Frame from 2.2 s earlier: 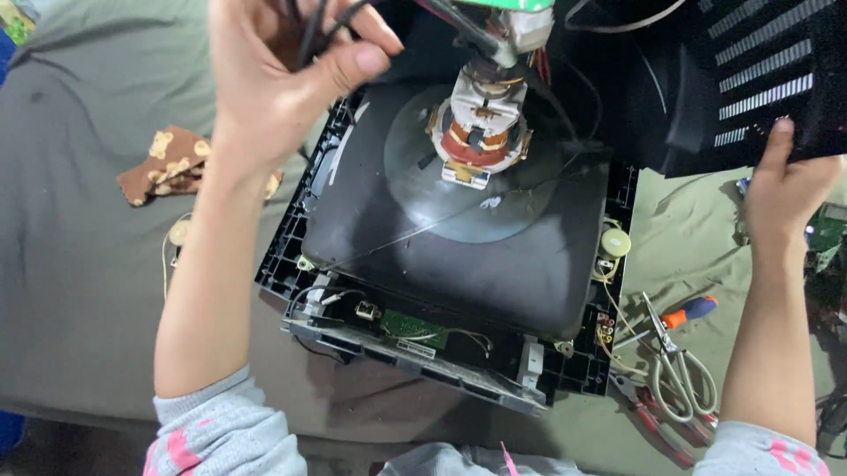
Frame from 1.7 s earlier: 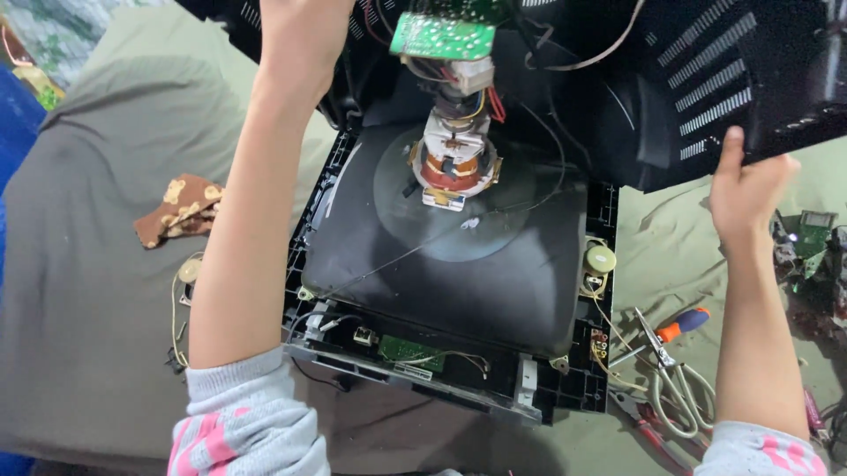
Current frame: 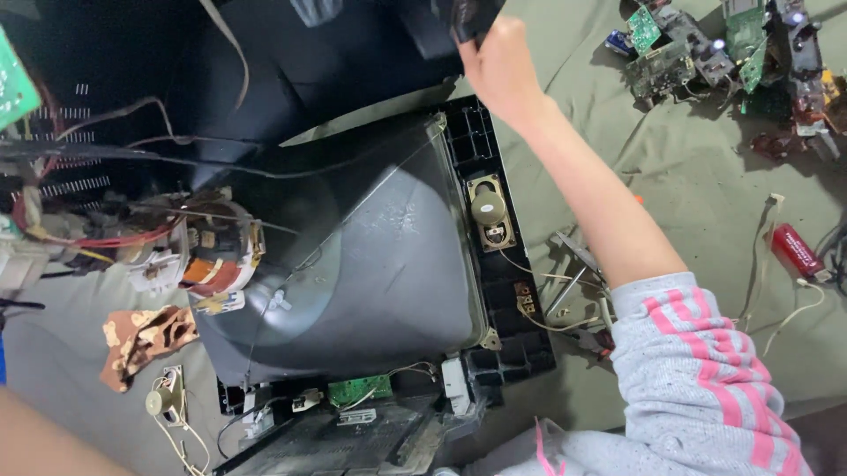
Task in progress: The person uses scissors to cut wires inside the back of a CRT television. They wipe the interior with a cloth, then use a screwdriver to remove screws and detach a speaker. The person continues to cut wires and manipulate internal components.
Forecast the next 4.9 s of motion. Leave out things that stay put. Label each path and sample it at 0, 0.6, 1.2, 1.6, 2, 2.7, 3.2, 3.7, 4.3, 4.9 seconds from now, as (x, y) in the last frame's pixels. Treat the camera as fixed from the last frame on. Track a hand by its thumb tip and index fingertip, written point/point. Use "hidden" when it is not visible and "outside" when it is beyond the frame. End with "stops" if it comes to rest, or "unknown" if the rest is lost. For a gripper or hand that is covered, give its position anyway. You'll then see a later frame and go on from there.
CRT television: (344, 264) (344, 264) (344, 264) (344, 264) (329, 262) (383, 246) (387, 252) (389, 251) (342, 296) (319, 302)
black plastic TV back cover: (225, 73) (268, 78) (240, 101) (246, 147) (246, 147) (246, 147) (246, 147) (246, 147) (246, 147) hidden
black power cord: hidden hidden hidden hidden (38, 417) hidden hidden (210, 364) stops
right hand: (458, 24)/(475, 45) (460, 40)/(472, 41) (471, 68)/(497, 81) (472, 121)/(494, 98) (454, 210)/(460, 189) (494, 249)/(509, 233) (468, 260)/(483, 248) (472, 257)/(489, 256) (471, 256)/(491, 265) (456, 288)/(472, 292)

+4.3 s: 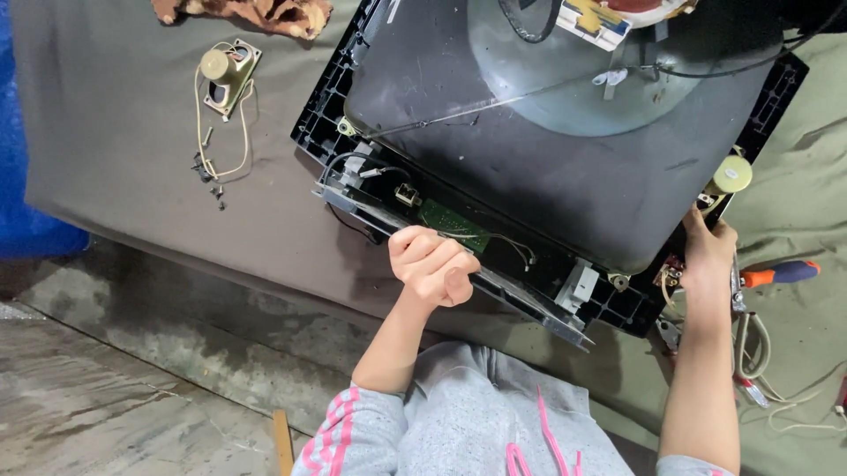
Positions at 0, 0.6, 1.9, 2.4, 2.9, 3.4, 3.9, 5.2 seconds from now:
CRT television: (556, 132) (533, 118) (500, 120) (468, 124) (465, 167) stops
beige speaker wire: (700, 263) (700, 263) (700, 263) (700, 263) (565, 305) (613, 289) (642, 286) (576, 350)
left hand: (450, 267)/(463, 276) (398, 238)/(426, 254) (274, 179)/(315, 187) (226, 172)/(251, 186) (303, 347)/(329, 313) (567, 300)/(559, 294) (604, 348)/(593, 338) (611, 339)/(618, 320)
right hand: (689, 201)/(695, 222) (646, 215)/(645, 229) (573, 285)/(581, 286) (571, 292)/(578, 290) (596, 321)/(577, 327) (660, 306)/(648, 300) (732, 305)/(737, 298) (660, 363)/(646, 353)

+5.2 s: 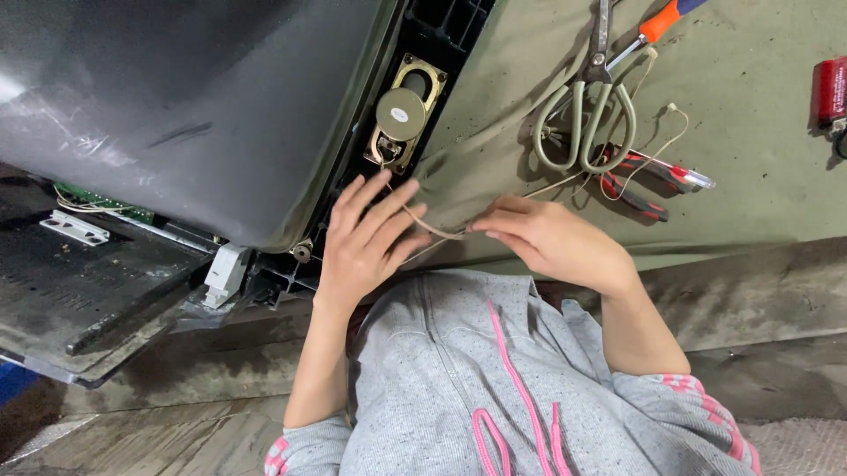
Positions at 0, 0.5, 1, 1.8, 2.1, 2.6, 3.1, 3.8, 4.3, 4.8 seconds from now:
CRT television: (172, 119) (172, 119) (172, 119) (182, 91) (159, 93) (126, 91) (13, 106) (9, 128) (81, 130) (107, 171)
beige speaker wire: (457, 235) (458, 222) (474, 209) (404, 228) stops
left hand: (432, 231)/(424, 208) (395, 231)/(397, 244) (371, 205)/(397, 216) (77, 394)/outside (21, 412)/outside (50, 404)/outside outside outside outside unknown
right hand: (490, 230)/(474, 226) (538, 178)/(522, 168) (588, 122)/(587, 112) outside outside outside (401, 24)/(426, 51) (355, 50)/(389, 104) (363, 56)/(376, 96) (407, 100)/(398, 102)

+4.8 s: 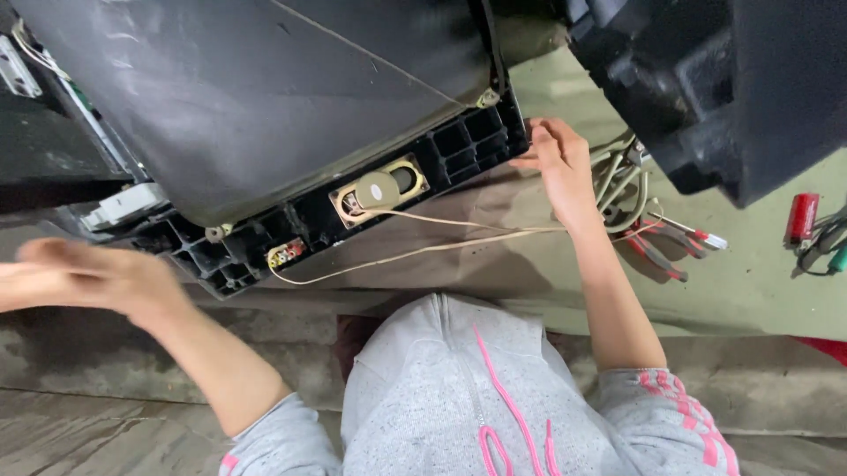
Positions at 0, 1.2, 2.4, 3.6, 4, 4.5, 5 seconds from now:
CRT television: (265, 99) (343, 160) stops
black plastic TV back cover: (721, 79) (721, 79) (721, 79) (721, 79) (721, 79) (721, 79) (705, 36)
black power cord: outside outside outside outside outside outside (534, 10)
orange and blue screwdriver: hidden (709, 127) (624, 225) (562, 162) (554, 164) (581, 167) (584, 192)
right hand: (537, 127)/(521, 128) (725, 115)/(738, 121) (634, 237)/(692, 255) (566, 174)/(614, 187) (554, 178)/(603, 196) (581, 177)/(638, 182) (593, 205)/(643, 215)

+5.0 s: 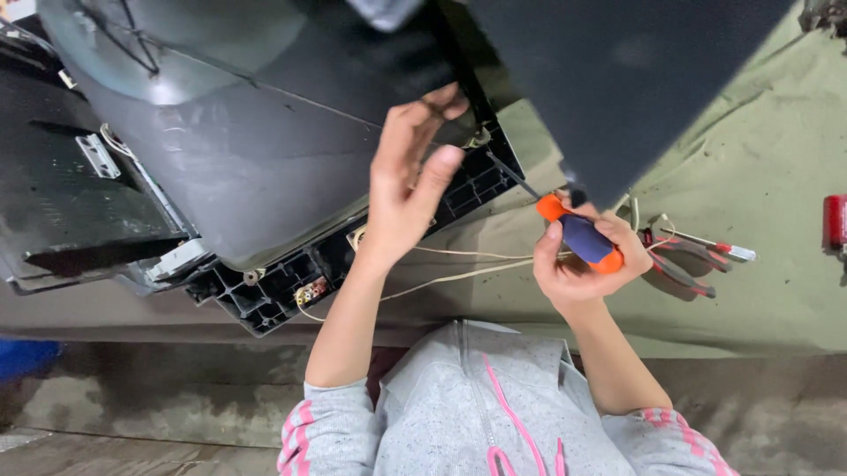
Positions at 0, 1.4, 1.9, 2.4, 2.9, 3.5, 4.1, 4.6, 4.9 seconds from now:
black plastic TV back cover: (609, 73) (369, 71) (344, 77) (383, 89) (404, 93) (412, 68) (502, 108) stops
black power cord: (457, 73) (261, 151) (246, 152) (298, 154) (370, 180) (363, 183) hidden hidden hidden
orange and blue screwdriver: (557, 213) (542, 195) stops
red and black pliers: (675, 262) (675, 262) (675, 262) (664, 249) (637, 272) (633, 299) stops
left hand: (451, 148)/(439, 107) (381, 201)/(387, 198) (383, 202)/(389, 199) (421, 191)/(415, 199) (430, 191)/(426, 199) (430, 197)/(426, 199) (332, 307)/(341, 286) (213, 366)/(213, 359) (217, 363)/(218, 354)
right hand: (557, 223)/(604, 228) (543, 205)/(536, 194) (615, 220)/(629, 208) (701, 273)/(707, 241) (673, 296)/(681, 272) (780, 269)/(789, 257) (506, 286)/(493, 281) (352, 334)/(337, 336) (307, 355)/(293, 356)

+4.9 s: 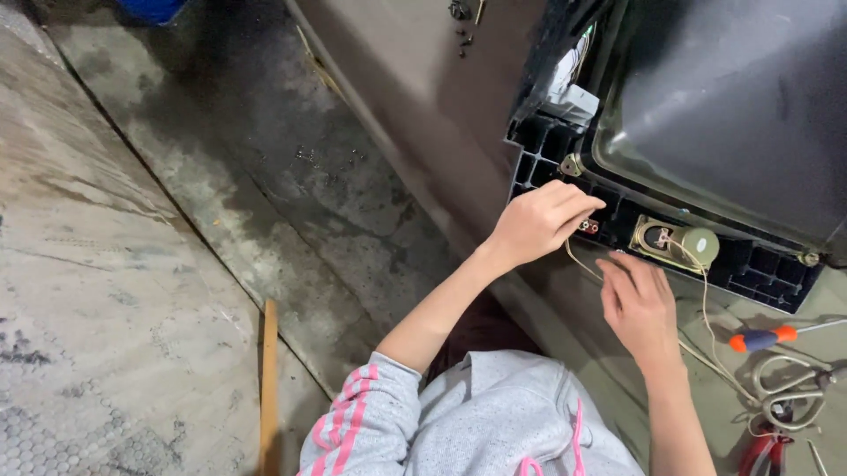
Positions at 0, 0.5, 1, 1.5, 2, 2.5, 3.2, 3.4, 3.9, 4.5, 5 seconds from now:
grey-handled scissors: (801, 386) (801, 386) (801, 386) (810, 376) (814, 412) (769, 344) (783, 316) (773, 308) (776, 311) (793, 322) (778, 327)
left hand: (588, 208)/(595, 203) (619, 210)/(639, 210) (720, 245)/(737, 240) outside outside outside outside outside stops
right hand: (611, 272)/(602, 262) (706, 331)/(701, 324) (829, 403)/outside (839, 411)/outside outside outside outside outside outside outside outside

